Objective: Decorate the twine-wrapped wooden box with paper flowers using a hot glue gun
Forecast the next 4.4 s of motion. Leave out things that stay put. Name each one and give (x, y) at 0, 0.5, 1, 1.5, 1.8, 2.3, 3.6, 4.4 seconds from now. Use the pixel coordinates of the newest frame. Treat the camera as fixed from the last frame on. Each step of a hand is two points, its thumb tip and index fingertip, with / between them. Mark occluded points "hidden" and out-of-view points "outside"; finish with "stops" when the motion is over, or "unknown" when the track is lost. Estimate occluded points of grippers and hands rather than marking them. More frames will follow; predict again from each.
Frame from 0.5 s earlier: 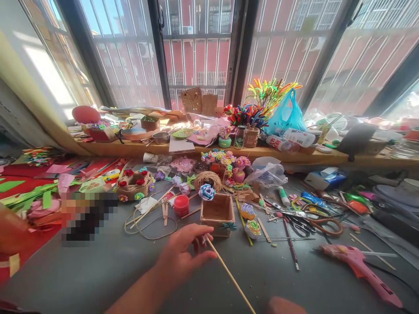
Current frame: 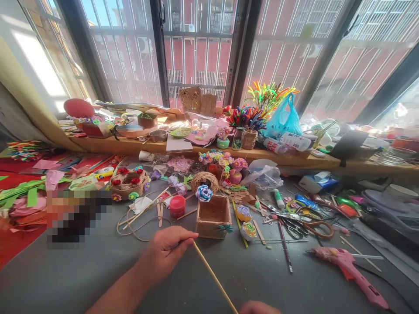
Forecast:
long wooden stick: (219, 283) (219, 267) (213, 277) (211, 264) (211, 264) (219, 270) (217, 258) (217, 263)
left hand: (191, 240)/(199, 238) (184, 237)/(188, 239) (181, 232)/(188, 233) (180, 227)/(186, 227) (180, 228)/(187, 228) (181, 224)/(186, 222) (174, 219)/(176, 223) (183, 231)/(188, 233)

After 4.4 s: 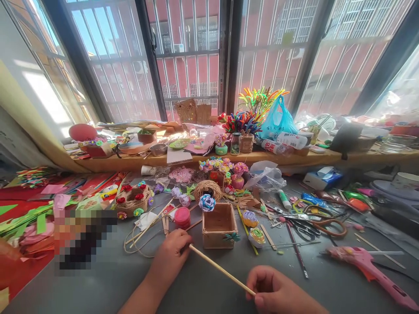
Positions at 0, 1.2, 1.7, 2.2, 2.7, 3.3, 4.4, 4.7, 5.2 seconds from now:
long wooden stick: (228, 275) (259, 224) (251, 239) hidden hidden hidden hidden (262, 245) (262, 245)
left hand: (190, 244)/(195, 245) (206, 235)/(193, 209) (218, 238)/(200, 202) (222, 221)/(216, 207) (223, 225)/(213, 206) (222, 221)/(213, 204) (221, 218)/(213, 205) (225, 235)/(210, 201) (227, 250)/(210, 220)
right hand: (256, 304)/(250, 296) (272, 247)/(269, 254) (263, 259)/(255, 252) (234, 225)/(238, 200) (233, 227)/(235, 203) (230, 230)/(234, 203) (237, 221)/(236, 206) (240, 241)/(235, 228) (251, 253)/(247, 250)

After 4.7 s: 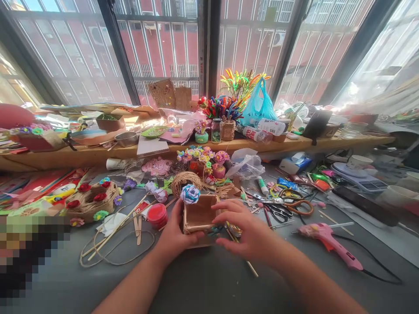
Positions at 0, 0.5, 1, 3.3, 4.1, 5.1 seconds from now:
twine-wrapped box with blue flower: (200, 218) (200, 232) (208, 227) (203, 215) (205, 214) (197, 204)
large brown-handled scissors: (291, 203) (291, 203) (291, 203) (291, 203) (284, 201) (272, 210)
left hand: (203, 235)/(188, 197) (205, 252)/(182, 224) (201, 245)/(197, 234) (201, 231)/(187, 199) (192, 232)/(188, 200) (190, 222)/(181, 201)
right hand: (219, 239)/(213, 226) (230, 251)/(226, 249) (227, 255)/(222, 252) (326, 239)/(322, 238) (302, 206)/(288, 201) (279, 222)/(279, 213)

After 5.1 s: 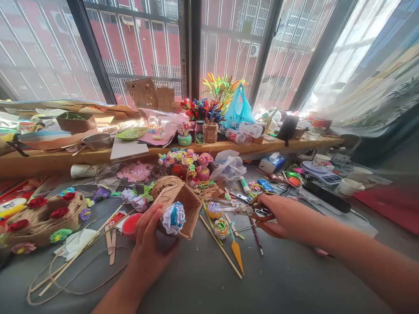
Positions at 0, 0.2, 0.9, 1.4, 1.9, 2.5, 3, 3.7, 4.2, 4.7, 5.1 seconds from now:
twine-wrapped box with blue flower: (179, 212) (179, 211) (179, 215) (181, 220) (182, 221) (181, 218) (180, 218) (188, 223) (185, 219) stops
large brown-handled scissors: (254, 210) (265, 211) (252, 233) (247, 233) (247, 234) (244, 233) (245, 232) (277, 192) (267, 201) (252, 270) (241, 261)
left hand: (173, 231)/(160, 211) (173, 231)/(161, 209) (176, 234)/(168, 219) (176, 242)/(183, 240) (174, 241)/(185, 241) (177, 240)/(181, 243) (176, 237)/(180, 238) (177, 239)/(165, 205) (164, 236)/(148, 208) (232, 309)/(232, 297) (209, 282)/(212, 285)
right hand: (260, 221)/(260, 212) (258, 226)/(262, 201) (248, 245)/(249, 229) (250, 243)/(255, 236) (252, 247)/(256, 240) (252, 246)/(256, 241) (255, 241)/(254, 236) (268, 207)/(269, 189) (264, 218)/(266, 195) (253, 255)/(240, 241) (249, 263)/(238, 240)

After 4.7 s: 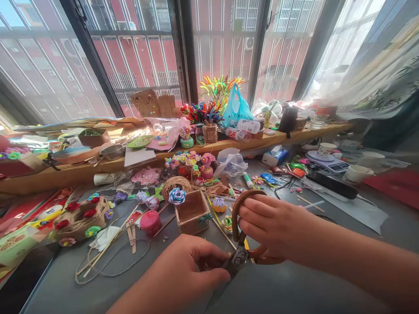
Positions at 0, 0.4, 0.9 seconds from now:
left hand: (230, 276)/(231, 269) (213, 259)/(216, 263) (168, 230)/(166, 243)
right hand: (249, 237)/(238, 226) (248, 245)/(238, 226) (262, 248)/(255, 229)

